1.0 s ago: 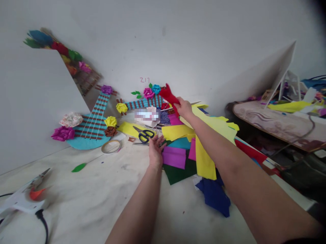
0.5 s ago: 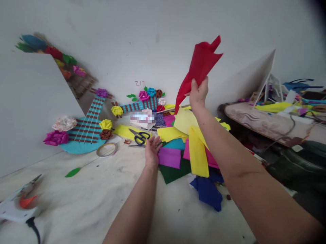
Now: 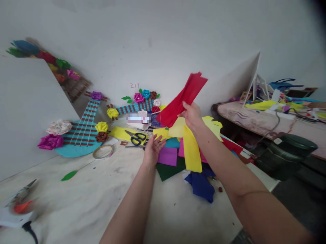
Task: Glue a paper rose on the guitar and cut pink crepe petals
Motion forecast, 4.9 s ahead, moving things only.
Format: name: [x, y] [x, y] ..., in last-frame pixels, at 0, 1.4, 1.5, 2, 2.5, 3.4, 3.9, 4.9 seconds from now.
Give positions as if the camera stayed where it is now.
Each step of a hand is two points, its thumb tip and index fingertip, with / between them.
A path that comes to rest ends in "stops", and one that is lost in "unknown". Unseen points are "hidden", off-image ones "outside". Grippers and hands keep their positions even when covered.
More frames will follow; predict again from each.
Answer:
folded red crepe paper: [183, 99] [163, 125] [169, 123] [195, 139] [193, 136] [193, 136] [195, 132] [199, 134]
purple crepe paper piece: [168, 156] [168, 156] [168, 156] [168, 156] [168, 156] [168, 156] [167, 156] [179, 162]
left hand: [153, 136]/[156, 135] [158, 138]/[159, 134] [156, 137]/[162, 136] [162, 140]/[163, 138] [152, 138]/[155, 136] [145, 139]/[154, 135] [145, 139]/[154, 135] [178, 152]/[180, 147]
right hand: [182, 100]/[181, 100] [163, 119]/[163, 117] [168, 116]/[169, 113] [193, 131]/[195, 129] [177, 141]/[174, 126] [174, 138]/[165, 128] [174, 126]/[172, 121] [181, 124]/[180, 123]

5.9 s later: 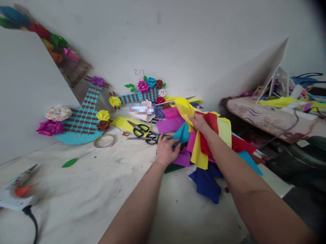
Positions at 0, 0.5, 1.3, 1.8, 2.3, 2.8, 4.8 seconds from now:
folded red crepe paper: [210, 129] [207, 127] [207, 127] [207, 127] [197, 119] [207, 116] hidden
stack of yellow and green paper sheets: [205, 127] [204, 127] [207, 125] [209, 123] [207, 122] [210, 122] [195, 117]
left hand: [181, 145]/[182, 142] [169, 135]/[157, 128] [229, 156]/[217, 135] [217, 151]/[211, 135] [206, 137]/[205, 125] [210, 127]/[205, 122] [194, 115]/[191, 116]
right hand: [188, 117]/[186, 116] [178, 134]/[173, 127] unknown

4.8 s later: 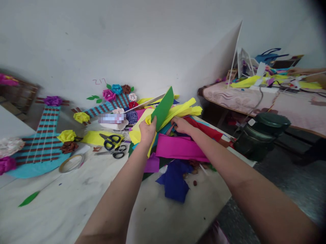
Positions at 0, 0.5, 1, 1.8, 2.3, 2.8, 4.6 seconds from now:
pink crepe paper strip: [171, 129] [169, 127] [171, 123] [166, 126] [168, 123] [165, 126] [173, 101]
stack of yellow and green paper sheets: [155, 119] [155, 119] [155, 118] [153, 119] [150, 120] [149, 120] [144, 123]
right hand: [175, 126]/[170, 125] [172, 123]/[170, 125] [173, 115]/[171, 115] [170, 115]/[166, 114] [171, 113]/[166, 113] [169, 116]/[166, 118] [188, 94]/[182, 97]

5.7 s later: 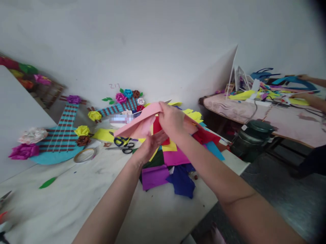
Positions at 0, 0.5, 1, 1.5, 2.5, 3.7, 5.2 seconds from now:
pink crepe paper strip: [154, 116] [136, 141] [133, 145] [138, 144] [139, 144] [141, 143] [132, 136]
left hand: [145, 133]/[167, 131] [92, 154]/[116, 137] [104, 151]/[111, 146] [113, 156]/[113, 149] [115, 156]/[120, 150] [98, 151]/[108, 144] [88, 151]/[100, 143]
right hand: [163, 110]/[160, 105] [128, 153]/[131, 137] [117, 145]/[122, 147] [119, 148]/[115, 142] [117, 149]/[113, 149] [124, 151]/[123, 139] [133, 134]/[130, 128]

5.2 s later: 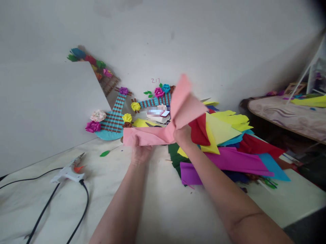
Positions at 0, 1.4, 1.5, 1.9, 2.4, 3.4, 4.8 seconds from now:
pink crepe paper strip: [172, 127] [151, 132] [150, 132] [150, 132] [174, 122] [176, 123] [170, 152]
left hand: [136, 134]/[144, 129] [143, 134]/[143, 129] [144, 134]/[143, 130] [142, 131]/[147, 127] [145, 133]/[142, 129] [136, 129]/[144, 130] [126, 160]/[122, 163]
right hand: [174, 126]/[170, 120] [169, 134]/[164, 119] [170, 134]/[164, 120] [166, 134]/[160, 123] [186, 118]/[183, 117] [193, 106]/[193, 114] [161, 154]/[157, 142]

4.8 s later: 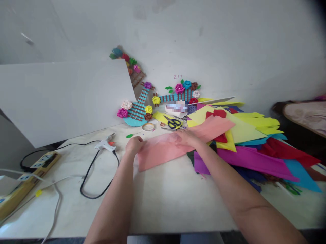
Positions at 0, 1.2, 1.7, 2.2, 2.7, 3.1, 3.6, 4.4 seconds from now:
pink crepe paper strip: [184, 142] [185, 142] [188, 137] [191, 135] stops
left hand: [146, 142]/[143, 144] [155, 150]/[150, 147] [154, 147]/[150, 147] [151, 137]/[151, 139] [151, 136]/[154, 139] [153, 138]/[154, 139] [151, 142]/[152, 142] [150, 136]/[149, 139]
right hand: [176, 143]/[174, 133] [164, 152]/[165, 146] [168, 140]/[169, 139] [170, 135]/[172, 137] [170, 139]/[180, 138] [171, 137]/[177, 137] [170, 132]/[174, 136] [177, 132]/[176, 130]

